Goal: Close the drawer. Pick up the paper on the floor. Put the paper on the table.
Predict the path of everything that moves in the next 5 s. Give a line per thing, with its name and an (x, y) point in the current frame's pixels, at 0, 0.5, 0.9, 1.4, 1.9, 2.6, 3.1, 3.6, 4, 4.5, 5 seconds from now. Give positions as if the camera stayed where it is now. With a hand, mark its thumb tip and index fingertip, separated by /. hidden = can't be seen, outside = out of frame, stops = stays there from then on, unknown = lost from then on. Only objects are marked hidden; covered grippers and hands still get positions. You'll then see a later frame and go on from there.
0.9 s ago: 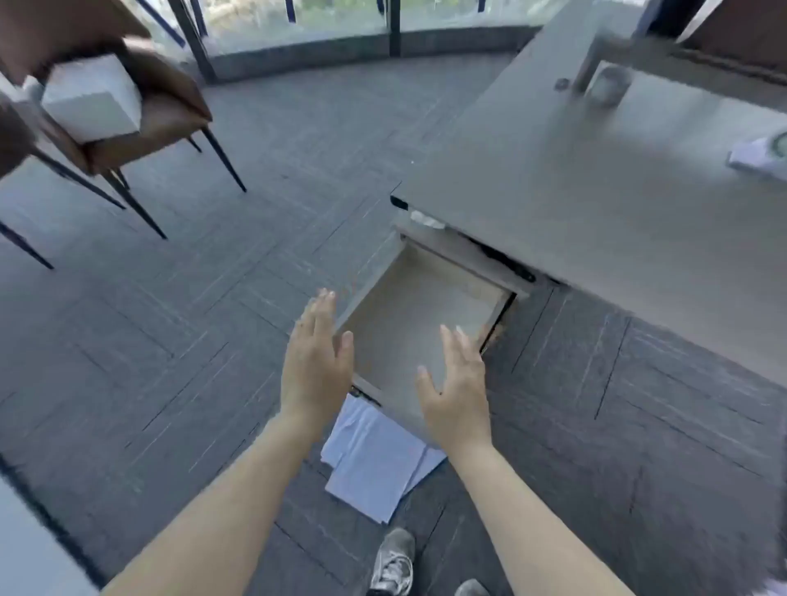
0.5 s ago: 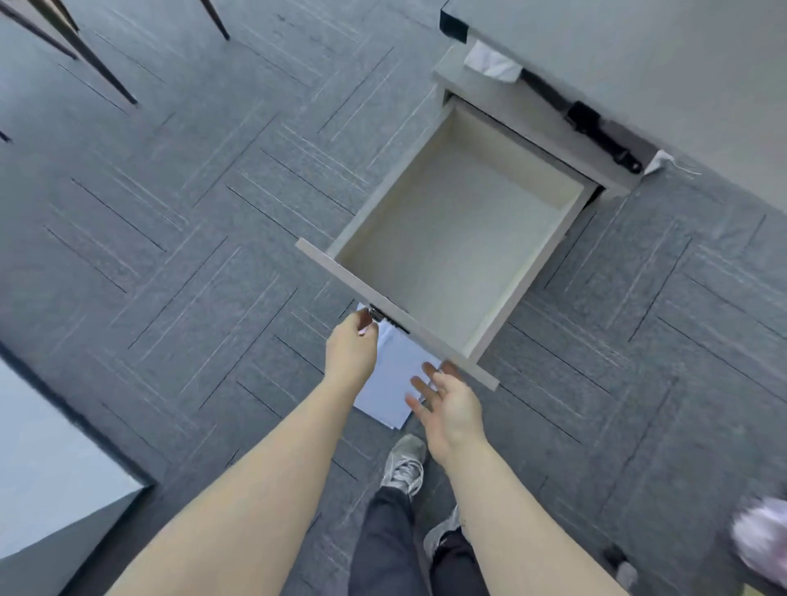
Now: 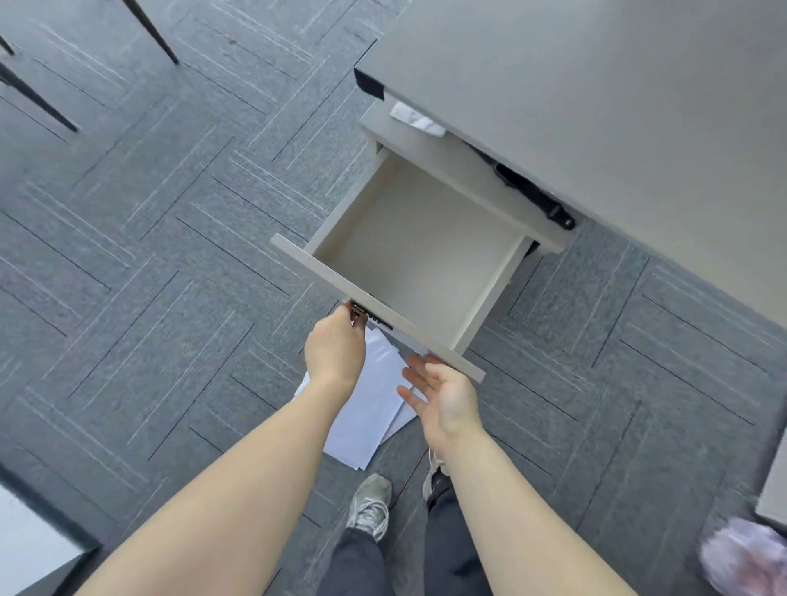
light grey drawer: (406, 264) (441, 220) (453, 208) (454, 214) (454, 214) (454, 214) (454, 214) (454, 214) (454, 214) hidden hidden
stack of white paper sheets: (369, 402) (369, 402) (369, 402) (369, 402) (369, 402) (361, 394) (358, 383) (432, 194) outside outside (544, 17)
left hand: (358, 312)/(355, 317) (421, 224)/(404, 230) (425, 228)/(419, 226) (435, 197)/(428, 217) (326, 344)/(326, 363) (326, 368)/(308, 365) (330, 386)/(332, 381) (323, 239)/(308, 227) outside outside outside
right hand: (424, 369)/(416, 358) (486, 278)/(481, 264) (495, 250)/(499, 236) (498, 251)/(496, 239) (407, 356)/(403, 348) (388, 407)/(394, 418) (369, 396)/(374, 391) (427, 268)/(429, 248) unknown

